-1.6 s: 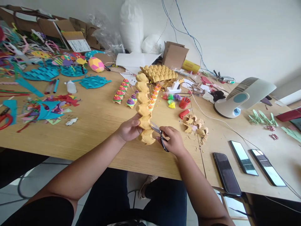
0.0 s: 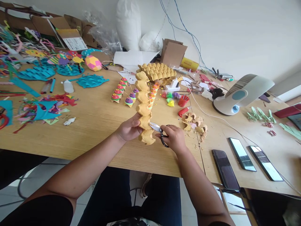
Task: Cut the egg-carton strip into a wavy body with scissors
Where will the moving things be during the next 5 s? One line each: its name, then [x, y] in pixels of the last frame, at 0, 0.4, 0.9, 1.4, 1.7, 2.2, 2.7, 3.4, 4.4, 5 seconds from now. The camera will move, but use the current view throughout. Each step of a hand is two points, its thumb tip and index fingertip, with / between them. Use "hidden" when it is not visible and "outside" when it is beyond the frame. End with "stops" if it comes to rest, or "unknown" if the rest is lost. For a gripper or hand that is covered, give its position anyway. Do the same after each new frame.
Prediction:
yellow egg-carton strip: [144, 109] [143, 107] [145, 108] [144, 99] [138, 97] [137, 98] [135, 97] [139, 100] [141, 98] [141, 98]
left hand: [141, 122]/[146, 113] [139, 120]/[145, 110] [141, 122]/[146, 110] [148, 128]/[146, 112] [150, 129]/[146, 114] [152, 130]/[147, 116] [151, 130]/[145, 116] [153, 132]/[148, 117] [150, 129]/[146, 114] [151, 129]/[146, 114]

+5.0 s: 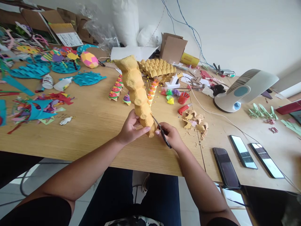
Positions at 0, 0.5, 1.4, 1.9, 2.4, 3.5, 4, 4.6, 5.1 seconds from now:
yellow egg-carton strip: [139, 95] [141, 98] [144, 99] [144, 101] [144, 103] [147, 108] [148, 110] [148, 112] [149, 113]
left hand: [150, 128]/[145, 113] [150, 130]/[147, 114] [148, 127]/[146, 113] [145, 124]/[146, 111] [144, 123]/[146, 112] [147, 127]/[152, 118] [150, 128]/[155, 121] stops
right hand: [154, 132]/[156, 130] [154, 132]/[157, 131] [154, 133]/[159, 134] [154, 132]/[158, 133] [154, 133]/[159, 133] [158, 133]/[156, 128] [162, 132]/[158, 126] [160, 130]/[159, 126] [160, 129]/[160, 127]

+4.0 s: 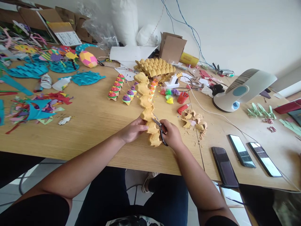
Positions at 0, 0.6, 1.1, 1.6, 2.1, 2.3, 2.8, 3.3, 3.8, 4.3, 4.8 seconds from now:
yellow egg-carton strip: [147, 110] [147, 111] [148, 113] [148, 113] [145, 109] [142, 103] [148, 104] [147, 107] [148, 108] stops
left hand: [149, 127]/[154, 120] [150, 128]/[156, 121] [149, 126]/[155, 121] [148, 124]/[153, 120] [145, 123]/[149, 120] [142, 122]/[146, 117] [146, 126]/[149, 115] [144, 126]/[150, 118] stops
right hand: [161, 132]/[158, 125] [159, 129]/[158, 126] [159, 128]/[159, 127] [158, 127]/[159, 127] [156, 128]/[159, 126] [154, 131]/[156, 127] [155, 129]/[158, 125] stops

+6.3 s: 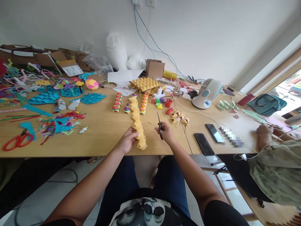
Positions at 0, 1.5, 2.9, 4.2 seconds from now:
yellow egg-carton strip: [137, 123] [146, 130] [142, 128] [137, 129]
black-handled scissors: [160, 126] [155, 148] [154, 147] [151, 147]
left hand: [140, 133]/[139, 127] [147, 146]/[145, 138] [144, 139]/[144, 131] [141, 140]/[141, 135]
right hand: [154, 127]/[158, 125] [150, 147]/[149, 148] [151, 149]/[152, 148] [148, 152]/[152, 149]

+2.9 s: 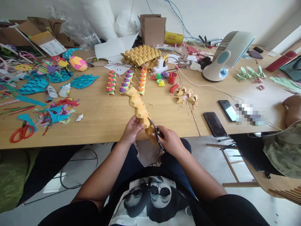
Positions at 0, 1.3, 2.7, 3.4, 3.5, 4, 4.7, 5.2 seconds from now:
yellow egg-carton strip: [141, 112] [135, 114] [135, 113] [135, 112] [135, 112] [134, 112] [136, 113] [140, 117]
black-handled scissors: [157, 132] [153, 133] [153, 132] [151, 129] [151, 129] [151, 129] [155, 128] [156, 125]
right hand: [153, 135]/[155, 133] [150, 138]/[155, 133] [149, 136]/[154, 132] [149, 133]/[154, 129] [149, 133]/[153, 130] [150, 133]/[154, 130] [151, 132]/[156, 127] [156, 128]/[156, 124]

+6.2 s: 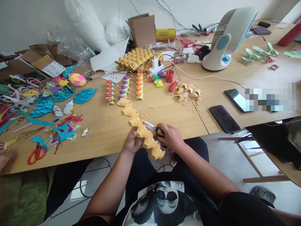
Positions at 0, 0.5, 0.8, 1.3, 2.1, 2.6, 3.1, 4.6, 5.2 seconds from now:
right hand: [155, 135]/[156, 128] [153, 134]/[155, 129] [153, 133]/[154, 129] [153, 135]/[155, 130] [153, 136]/[152, 129] [153, 136]/[151, 129] [151, 136]/[150, 129] [151, 130]/[152, 127] [152, 133]/[153, 129]

